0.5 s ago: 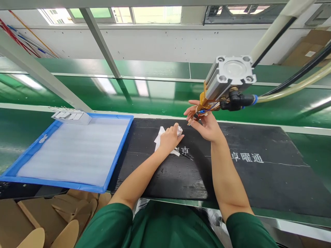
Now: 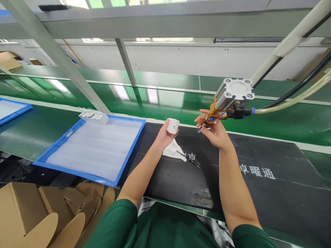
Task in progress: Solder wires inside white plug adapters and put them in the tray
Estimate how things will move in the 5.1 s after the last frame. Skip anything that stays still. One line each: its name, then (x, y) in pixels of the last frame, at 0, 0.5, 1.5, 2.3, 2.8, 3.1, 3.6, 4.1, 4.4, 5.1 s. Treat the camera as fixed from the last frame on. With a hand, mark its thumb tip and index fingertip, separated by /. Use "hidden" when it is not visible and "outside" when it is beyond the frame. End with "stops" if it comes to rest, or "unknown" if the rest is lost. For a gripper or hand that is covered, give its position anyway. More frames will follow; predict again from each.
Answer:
white plug adapter: (173, 126) (147, 123) (109, 118) (107, 121) stops
pneumatic soldering gun: (228, 101) (224, 107) (223, 101) (223, 100) (224, 104) (231, 109) (250, 116) (261, 105) stops
right hand: (198, 127)/(197, 114) (199, 127)/(199, 118) (199, 127)/(199, 123) (199, 127)/(198, 123) (199, 128)/(198, 115) (206, 131)/(204, 121) (221, 137)/(234, 122) (193, 151)/(193, 141) (195, 150)/(194, 141) (198, 148)/(197, 140)

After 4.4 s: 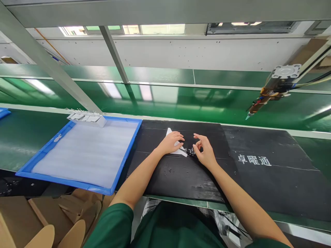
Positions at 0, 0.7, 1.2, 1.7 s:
right hand: (195, 145)/(193, 135) (198, 143)/(196, 134) (197, 144)/(193, 141) (195, 148)/(189, 145)

